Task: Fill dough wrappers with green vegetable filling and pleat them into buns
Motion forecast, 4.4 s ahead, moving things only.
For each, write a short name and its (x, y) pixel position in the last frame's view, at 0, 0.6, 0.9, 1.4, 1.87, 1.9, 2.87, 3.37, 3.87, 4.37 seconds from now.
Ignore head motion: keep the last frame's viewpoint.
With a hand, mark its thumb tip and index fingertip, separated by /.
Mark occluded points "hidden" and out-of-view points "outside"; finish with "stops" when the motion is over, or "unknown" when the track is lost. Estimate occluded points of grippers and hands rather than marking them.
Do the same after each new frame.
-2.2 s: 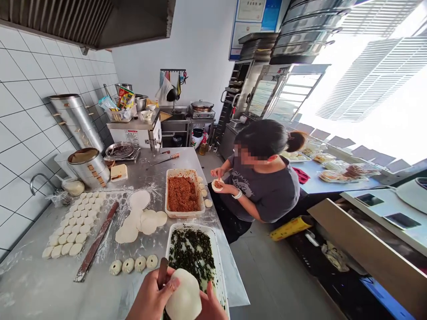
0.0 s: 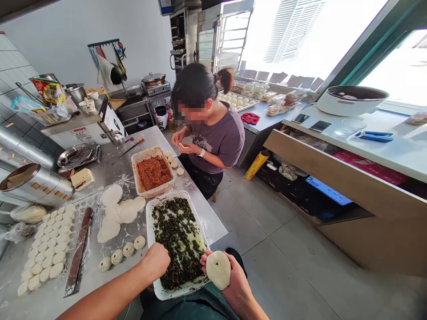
small metal filling spatula: hidden hidden (159, 248) (172, 245) (175, 243) (174, 244) (165, 242) (168, 243) (172, 245) (176, 246)
round dough wrapper / bun: (218, 269) (214, 263) (199, 250) (179, 237) (182, 235) (182, 236) (197, 238) (213, 252) (214, 254) (194, 245)
left hand: (166, 268)/(162, 266) (161, 275)/(165, 274) (161, 249)/(166, 246) (161, 261)/(175, 242) (159, 260)/(173, 242) (160, 259)/(173, 241) (155, 256)/(164, 245) (174, 273)/(170, 269) unknown
right hand: (221, 251)/(207, 252) (216, 245)/(206, 246) (201, 234)/(195, 235) (186, 223)/(179, 222) (190, 221)/(183, 219) (190, 221)/(182, 220) (199, 225)/(192, 219) (215, 240)/(209, 236) (217, 242)/(211, 238) (198, 230)/(192, 230)

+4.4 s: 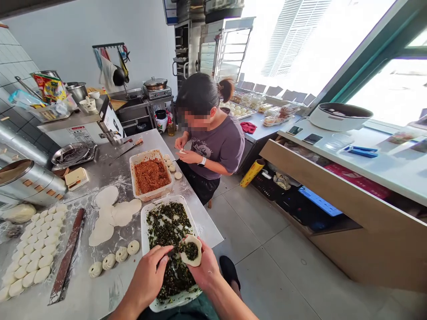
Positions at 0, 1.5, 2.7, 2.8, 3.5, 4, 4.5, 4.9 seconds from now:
small metal filling spatula: (173, 252) (162, 263) (179, 244) (178, 247) (180, 254) (176, 249) (173, 250) (158, 249)
round dough wrapper / bun: (191, 251) (205, 255) (189, 246) (187, 244) (187, 249) (185, 249) (185, 248) (188, 247)
left hand: (167, 257)/(175, 248) (151, 268)/(157, 267) (168, 259)/(178, 246) (167, 262)/(179, 245) (165, 269)/(181, 252) (168, 266)/(179, 249) (158, 266)/(170, 248) (142, 266)/(156, 247)
right hand: (196, 236)/(190, 235) (207, 241)/(199, 240) (195, 233)/(189, 233) (192, 231)/(186, 230) (194, 232)/(188, 233) (193, 233)/(185, 233) (193, 232)/(186, 230) (195, 232)/(190, 230)

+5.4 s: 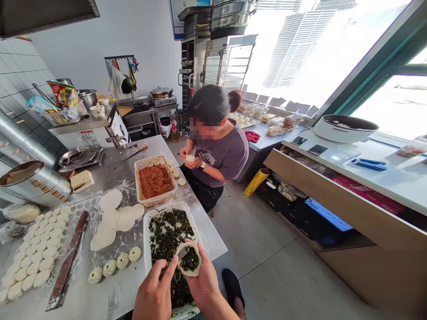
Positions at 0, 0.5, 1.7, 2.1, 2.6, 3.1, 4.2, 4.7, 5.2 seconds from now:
small metal filling spatula: (179, 256) (177, 268) (181, 261) (173, 259) (157, 258) (167, 268) (177, 289) (172, 280) (175, 285)
round dough wrapper / bun: (189, 259) (185, 266) (185, 258) (186, 260) (176, 272) (177, 275) (175, 288) (179, 279) (178, 280)
left hand: (167, 275)/(180, 257) (165, 265)/(166, 273) (167, 269)/(174, 266) (157, 281)/(173, 260) (167, 258)/(168, 259) (168, 264)/(175, 257) (170, 276)/(174, 277) (168, 270)/(176, 262) (168, 271)/(174, 269)
right hand: (197, 241)/(189, 239) (193, 244)/(183, 245) (195, 243)/(188, 239) (196, 241)/(187, 238) (186, 249)/(175, 248) (175, 265)/(171, 260) (172, 279)/(173, 284) (177, 270)/(170, 265) (172, 269)/(170, 271)

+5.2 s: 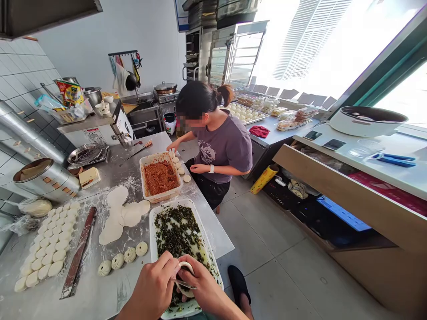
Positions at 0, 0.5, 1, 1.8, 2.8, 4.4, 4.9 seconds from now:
small metal filling spatula: (181, 284) (184, 282) (183, 284) (182, 284) (184, 280) (185, 285) (190, 294)
round dough wrapper / bun: (185, 278) (183, 277) (185, 273) (183, 273) (184, 269) (184, 273) (187, 279)
left hand: (174, 269)/(181, 267) (175, 271)/(181, 266) (174, 267)/(181, 263) (173, 270)/(180, 267) (174, 267)/(182, 257) (177, 268)/(182, 265) (179, 280)/(187, 268)
right hand: (178, 267)/(176, 270) (177, 280)/(175, 270) (181, 263)/(176, 264) (180, 276)/(176, 265) (183, 260)/(177, 259) (185, 256)/(177, 263) (191, 251)/(176, 269)

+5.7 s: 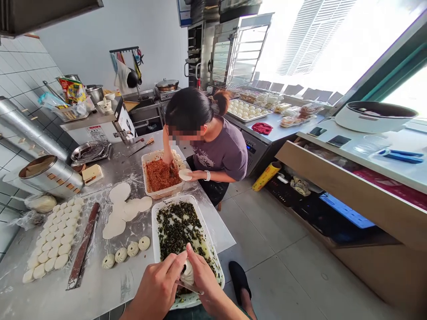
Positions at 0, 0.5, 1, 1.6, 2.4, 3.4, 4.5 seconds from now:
small metal filling spatula: (189, 287) (189, 300) (186, 308) (177, 314) (162, 310) (128, 266) (142, 256)
round dough wrapper / bun: (187, 273) (188, 275) (189, 276) (178, 276) (168, 272) (136, 266) (142, 257)
left hand: (174, 272)/(187, 257) (173, 277)/(186, 270) (169, 284)/(185, 270) (162, 290)/(174, 275) (152, 284)/(165, 270) (132, 265)/(135, 267) (144, 259)/(138, 252)
right hand: (188, 245)/(180, 264) (187, 247)/(180, 263) (187, 249)/(177, 266) (178, 247)/(167, 270) (165, 245)/(163, 268) (172, 250)/(172, 262) (185, 258)/(186, 265)

